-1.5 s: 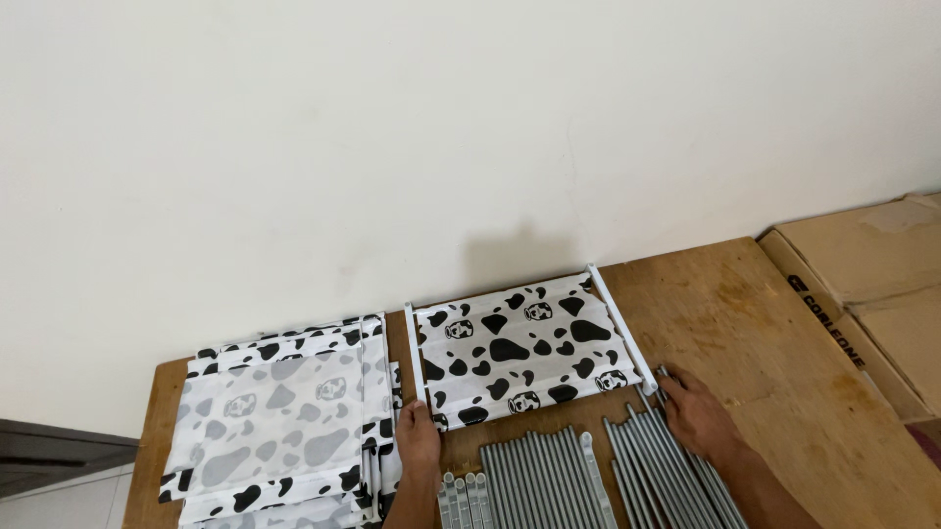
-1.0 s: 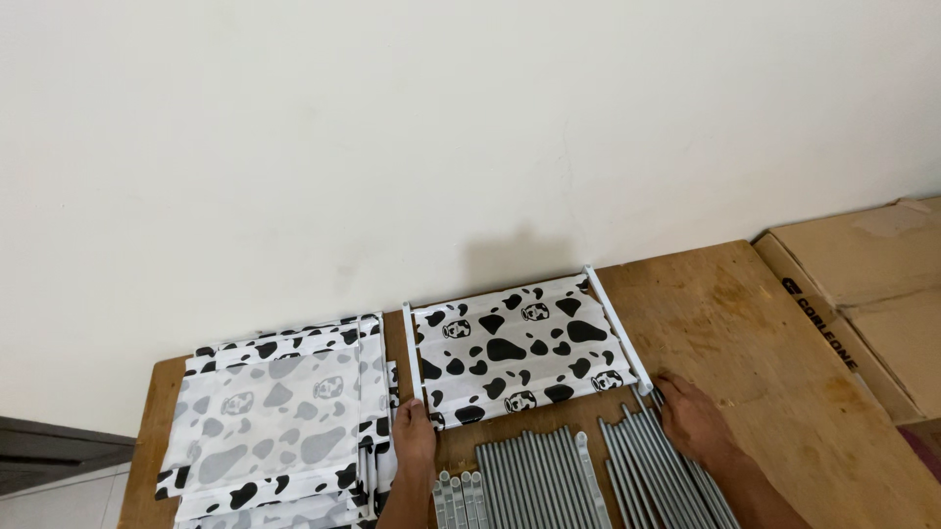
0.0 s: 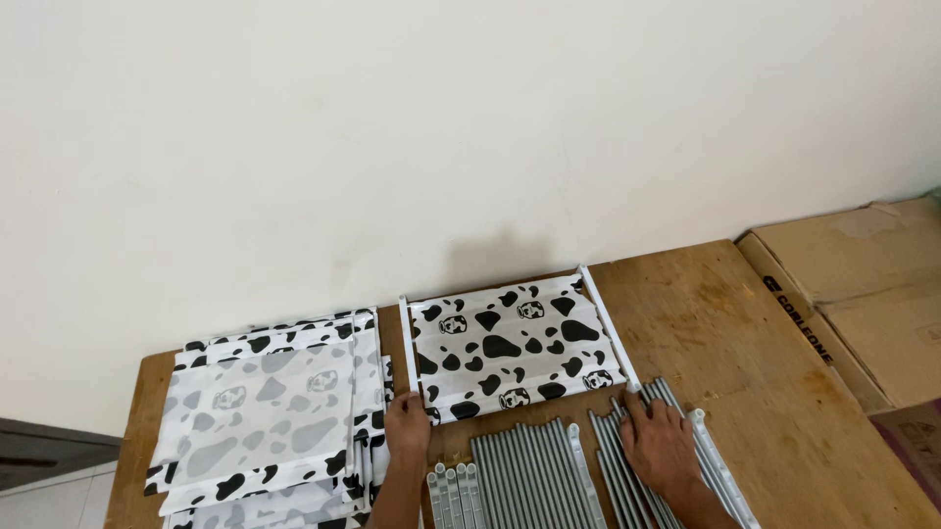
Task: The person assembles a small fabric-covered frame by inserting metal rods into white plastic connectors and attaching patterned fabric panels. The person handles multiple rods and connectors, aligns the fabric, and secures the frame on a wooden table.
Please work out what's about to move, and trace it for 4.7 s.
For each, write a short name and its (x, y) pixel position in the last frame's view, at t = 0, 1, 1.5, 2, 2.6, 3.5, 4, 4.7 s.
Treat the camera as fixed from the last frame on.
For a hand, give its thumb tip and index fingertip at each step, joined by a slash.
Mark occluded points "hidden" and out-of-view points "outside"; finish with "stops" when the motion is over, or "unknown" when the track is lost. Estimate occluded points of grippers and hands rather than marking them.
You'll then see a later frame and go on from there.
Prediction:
white plastic connector bar: hidden (425, 526) (425, 526) (425, 526) outside outside outside outside
left hand: (415, 395)/(418, 395) (448, 417)/(424, 394) outside outside outside outside outside outside
right hand: (626, 424)/(632, 392) (617, 402)/(632, 369) outside/(469, 499) outside outside outside outside outside

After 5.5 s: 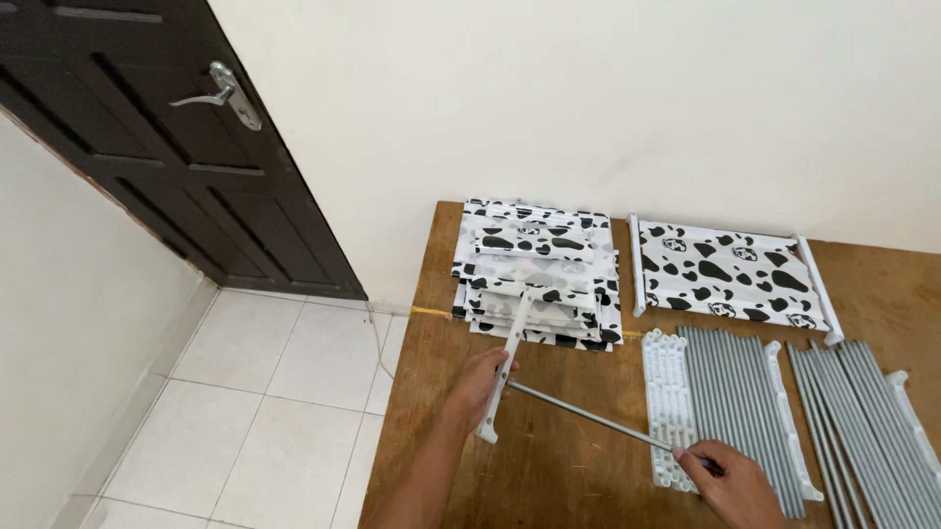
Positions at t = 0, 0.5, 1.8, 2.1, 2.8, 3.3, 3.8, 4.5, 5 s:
white plastic connector bar: (506, 364) (501, 367) (468, 359) (479, 353) (488, 338) (492, 339) stops
gray metal rod: (606, 423) (598, 416) (597, 451) (606, 458) (593, 451) (583, 444) (579, 444) (579, 447) (571, 456)
gray metal rod: (818, 441) (818, 441) (818, 441) (832, 452) (835, 425) (630, 387) (618, 378) (615, 383) (594, 408)
left hand: (502, 354)/(514, 356) (502, 359)/(509, 355) (486, 341)/(490, 349) (494, 340)/(499, 339) (495, 333)/(504, 332) (498, 323)/(508, 329) (507, 327)/(516, 323) (505, 331)/(511, 317) (501, 339)/(507, 320)
right hand: (679, 451)/(691, 471) (667, 442)/(681, 451) (791, 466)/(788, 469) outside/(839, 526) (843, 488)/(854, 500) (715, 442)/(717, 443) (697, 424)/(706, 427) (697, 436)/(704, 438) (668, 462)/(669, 496)

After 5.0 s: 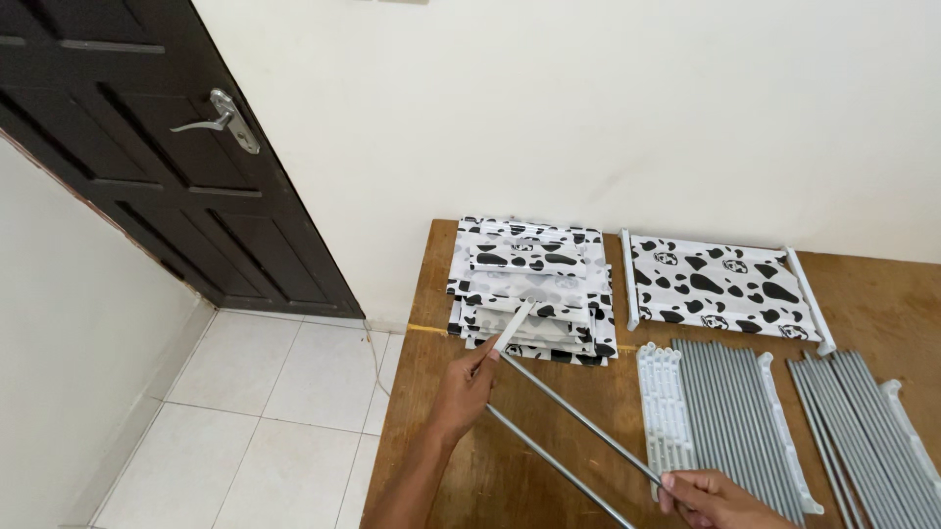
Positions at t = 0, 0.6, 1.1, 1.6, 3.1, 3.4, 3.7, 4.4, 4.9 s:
white plastic connector bar: (490, 361) (415, 412) (487, 411) (548, 421) (553, 426) (547, 427) (543, 424) (539, 423) (535, 426)
white plastic connector bar: (647, 420) (647, 420) (647, 420) (647, 420) (658, 412) (696, 308) (689, 261) (664, 268) (579, 302)
gray metal rod: (568, 473) (558, 439) (594, 388) (589, 392) (596, 387) (595, 392) (594, 385) stops
gray metal rod: (588, 423) (554, 382) (572, 334) (544, 345) (543, 351) (549, 344) (546, 338) (542, 334) (531, 346)
left hand: (495, 356)/(500, 337) (416, 383)/(431, 393) (471, 396)/(485, 395) (568, 344)/(573, 320) (568, 345)/(577, 338) (567, 335)/(580, 332) (563, 327)/(577, 326) (558, 322)/(575, 325) (556, 318)/(571, 324)
right hand: (665, 476)/(668, 511) (685, 393)/(673, 403) (638, 357)/(618, 371) (590, 366)/(579, 383) (676, 454)/(689, 452) (719, 375)/(712, 382) (688, 331)/(686, 330) (710, 316)/(664, 336) (654, 328)/(645, 320)

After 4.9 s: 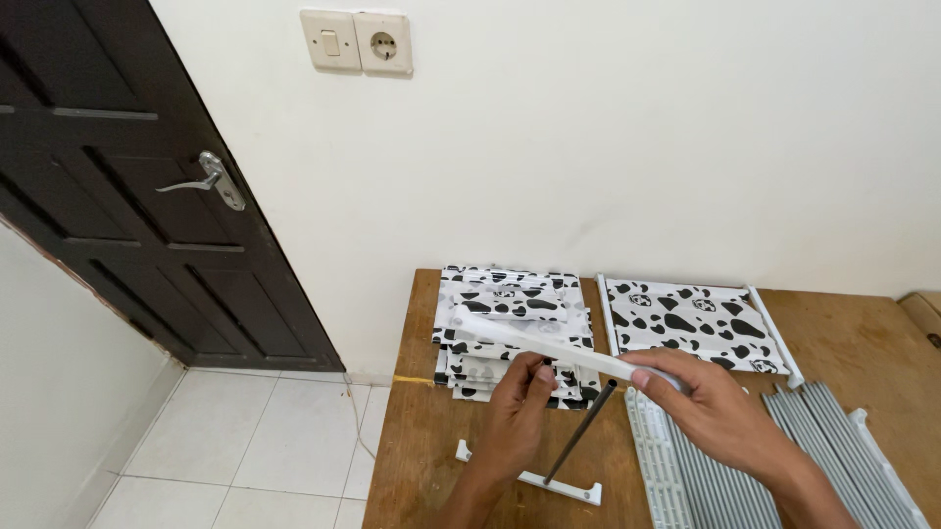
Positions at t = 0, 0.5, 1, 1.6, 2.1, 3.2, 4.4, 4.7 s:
white plastic connector bar: (566, 353) (570, 354) (568, 354) (574, 356) (584, 345) (586, 347) (584, 356) (583, 359)
gray metal rod: (523, 397) (524, 395) (521, 398) hidden hidden hidden (510, 455) hidden
left hand: (545, 368)/(560, 374) (550, 363)/(564, 364) (551, 358)/(566, 357) (543, 341)/(566, 345) (534, 334)/(555, 342) (542, 332)/(556, 346) (547, 344)/(557, 347) (548, 338)/(556, 354)
right hand: (636, 376)/(627, 368) (642, 376)/(627, 380) (642, 372)/(634, 366) (638, 376)/(635, 355) (605, 383)/(592, 373) (620, 363)/(589, 365) (624, 354)/(603, 366) (620, 359)/(585, 387)

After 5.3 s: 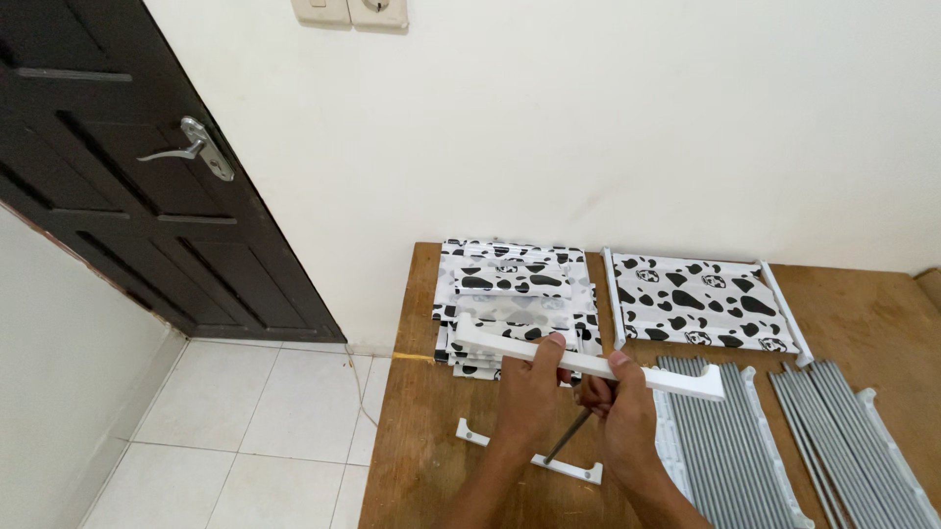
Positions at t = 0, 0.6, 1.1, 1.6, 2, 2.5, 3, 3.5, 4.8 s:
white plastic connector bar: (531, 457) (532, 457) (533, 452) (533, 461) (512, 462) (445, 415) (378, 409) (398, 417) (403, 453)
white plastic connector bar: (588, 363) (589, 366) (589, 366) (588, 370) (676, 317) (740, 328) (660, 384) (674, 441) (627, 489)
gray metal rod: (576, 425) (578, 426) (577, 423) (578, 427) (604, 408) (606, 411) (530, 421) (538, 465) (519, 497)
gray metal rod: hidden hidden hidden hidden (571, 364) (593, 359) (522, 369) (538, 410) (514, 448)
left hand: (556, 338)/(567, 369) (559, 343)/(551, 356) (569, 339)/(569, 368) (568, 348)/(569, 369) (496, 374)/(468, 366) (434, 381)/(456, 407) (386, 369)/(396, 395) (409, 380)/(413, 401) (411, 432)/(410, 438)
right hand: (620, 356)/(612, 397) (614, 358)/(609, 394) (614, 354)/(607, 402) (611, 357)/(608, 400) (713, 314)/(687, 370) (759, 363)/(733, 393) (700, 381)/(677, 424) (675, 407)/(658, 433) (619, 445)/(610, 458)

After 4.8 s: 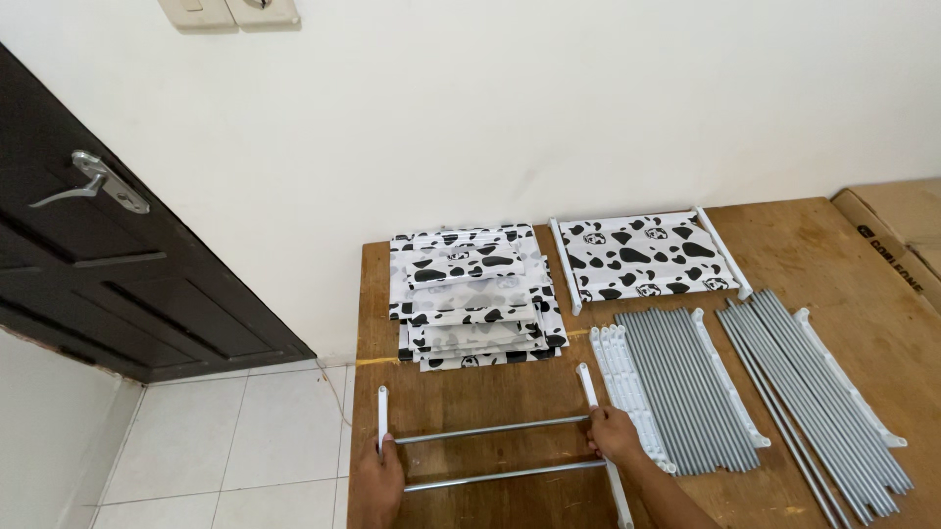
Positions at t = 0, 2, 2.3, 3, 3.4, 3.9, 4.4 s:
white plastic connector bar: (382, 458) (384, 420) hidden hidden hidden hidden hidden
white plastic connector bar: (604, 444) (583, 372) (583, 372) (583, 372) hidden hidden hidden
gray metal rod: (493, 429) hidden hidden (435, 439) hidden hidden hidden
gray metal rod: (779, 426) hidden hidden hidden (387, 200) (373, 193) (374, 156)
left hand: (386, 436)/(388, 441) (432, 296)/(409, 279) (396, 310)/(382, 316) (394, 302)/(395, 306) (404, 309)/(402, 307) stops

